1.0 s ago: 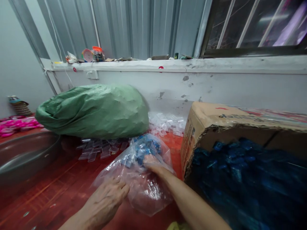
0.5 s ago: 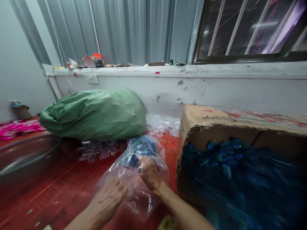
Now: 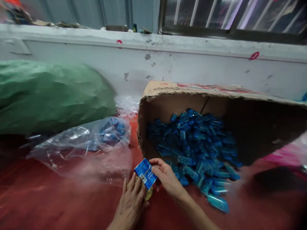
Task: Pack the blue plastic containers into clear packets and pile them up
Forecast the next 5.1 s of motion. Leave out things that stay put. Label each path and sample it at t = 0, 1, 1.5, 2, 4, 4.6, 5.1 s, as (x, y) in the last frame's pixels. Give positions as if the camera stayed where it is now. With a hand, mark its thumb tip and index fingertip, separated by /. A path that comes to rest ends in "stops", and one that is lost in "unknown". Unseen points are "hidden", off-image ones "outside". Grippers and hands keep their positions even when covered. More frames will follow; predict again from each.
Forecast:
clear plastic bag of blue packets: (91, 147) (91, 147) (102, 144) (111, 141) stops
thick stack of blue printed packets: (146, 173) (168, 212) (168, 212) (168, 212) outside outside (154, 204)
left hand: (142, 197)/(145, 181) (123, 155)/(122, 147) unknown
right hand: (150, 167)/(148, 163) (192, 226)/(185, 222) (200, 229)/(193, 221) (182, 212)/(176, 199) outside (255, 227)/(249, 225) (159, 202)/(158, 187)

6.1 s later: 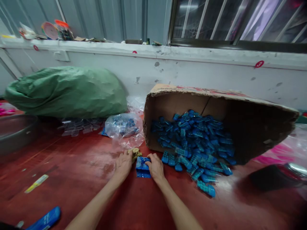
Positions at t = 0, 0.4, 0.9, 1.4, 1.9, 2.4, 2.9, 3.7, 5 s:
thick stack of blue printed packets: (143, 166) (142, 166) (141, 167) (145, 163) (147, 160) stops
thin stack of blue printed packets: hidden hidden hidden (147, 178) (150, 171) (153, 177) (155, 173) (159, 183) (153, 194)
left hand: (131, 158)/(132, 153) (134, 167)/(136, 159) (133, 164)/(136, 159) (141, 171)/(145, 165) (146, 164)/(146, 158) (151, 171)/(152, 175) (156, 173)/(156, 177) (158, 173)/(158, 177) (142, 178)/(145, 168)
right hand: (147, 162)/(146, 159) (147, 162)/(146, 160) (148, 165)/(145, 164) (153, 175)/(148, 171) (154, 168)/(151, 163) (153, 172)/(149, 171) (158, 172)/(154, 171) (162, 174)/(159, 173) (155, 183)/(151, 175)

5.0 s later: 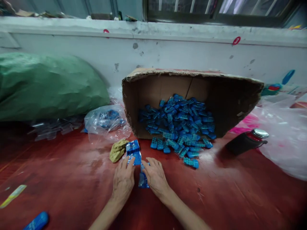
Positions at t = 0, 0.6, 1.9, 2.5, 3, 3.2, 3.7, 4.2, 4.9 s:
thick stack of blue printed packets: (133, 151) (133, 151) (128, 147) stops
crumpled yellow cloth: (118, 150) (114, 154) (111, 161) (103, 167) (120, 159) (140, 153) (148, 158) (144, 156) (144, 156)
left hand: (131, 166)/(134, 157) (101, 164)/(105, 159) (108, 173)/(107, 168) (96, 174)/(97, 173) (115, 159)/(116, 159) (135, 150)/(135, 151) (147, 168)/(150, 164) (145, 176)/(147, 166) (145, 170)/(145, 159)
right hand: (144, 169)/(140, 162) (107, 163)/(106, 163) (131, 157)/(131, 153) (143, 157)/(142, 152) (144, 182)/(142, 169) (144, 184)/(142, 172) (157, 174)/(154, 171) (153, 169)/(151, 165) (172, 159)/(168, 153)

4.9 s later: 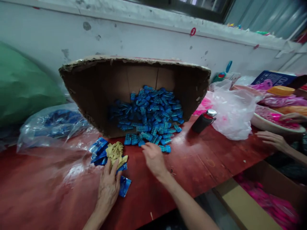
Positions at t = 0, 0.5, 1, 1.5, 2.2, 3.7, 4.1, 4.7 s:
blue printed packet: (124, 187) (117, 188) (102, 198) (104, 195) (109, 189) (111, 191) (109, 190) (114, 190)
blue plastic container: hidden (157, 157) (157, 157) (157, 157) (159, 154) (131, 191) stops
left hand: (119, 171)/(118, 160) (116, 197)/(115, 185) (114, 189)/(112, 180) (114, 185)/(117, 187) (114, 181)/(116, 188) (113, 183)/(117, 186) (109, 184)/(112, 187) (113, 184)/(116, 186)
right hand: (144, 152)/(141, 147) (132, 179)/(133, 170) (124, 184)/(122, 187) (119, 184)/(122, 189) (143, 165)/(141, 161) (128, 187)/(126, 176) (129, 187)/(126, 175) (129, 182)/(128, 172)

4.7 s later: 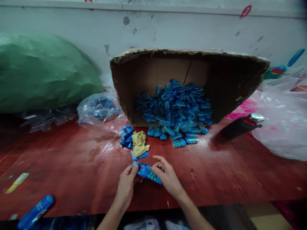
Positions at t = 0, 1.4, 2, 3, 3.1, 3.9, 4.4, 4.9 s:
crumpled yellow cloth: (140, 144) (140, 144) (140, 144) (137, 142) (137, 139) (140, 133) stops
blue printed packet: (142, 170) (144, 170) (124, 171) (69, 164) stops
blue plastic container: (153, 176) (146, 174) (125, 172) (70, 165) stops
left hand: (138, 165)/(141, 168) (144, 171)/(149, 167) (121, 169)/(126, 168) (135, 159)/(135, 153) (137, 160)/(136, 153) (140, 164)/(136, 158) (143, 162)/(143, 162) (145, 161)/(145, 164)
right hand: (153, 167)/(152, 158) (146, 189)/(145, 159) (149, 172)/(145, 160) (138, 136)/(138, 134) (140, 131)/(138, 129) (148, 159)/(143, 158) (145, 160)/(146, 163) (158, 154)/(157, 161)

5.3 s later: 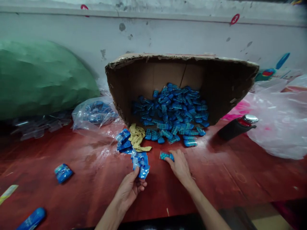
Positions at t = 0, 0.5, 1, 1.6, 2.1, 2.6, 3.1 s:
blue plastic container: (166, 157) (162, 162) (164, 163) (160, 163) (157, 168) (156, 171) (149, 175)
right hand: (168, 157)/(169, 152) (160, 163)/(161, 154) (152, 162)/(150, 158) (159, 164)/(158, 159) (156, 170)/(155, 164) (155, 173)/(153, 167) (149, 178)/(145, 168)

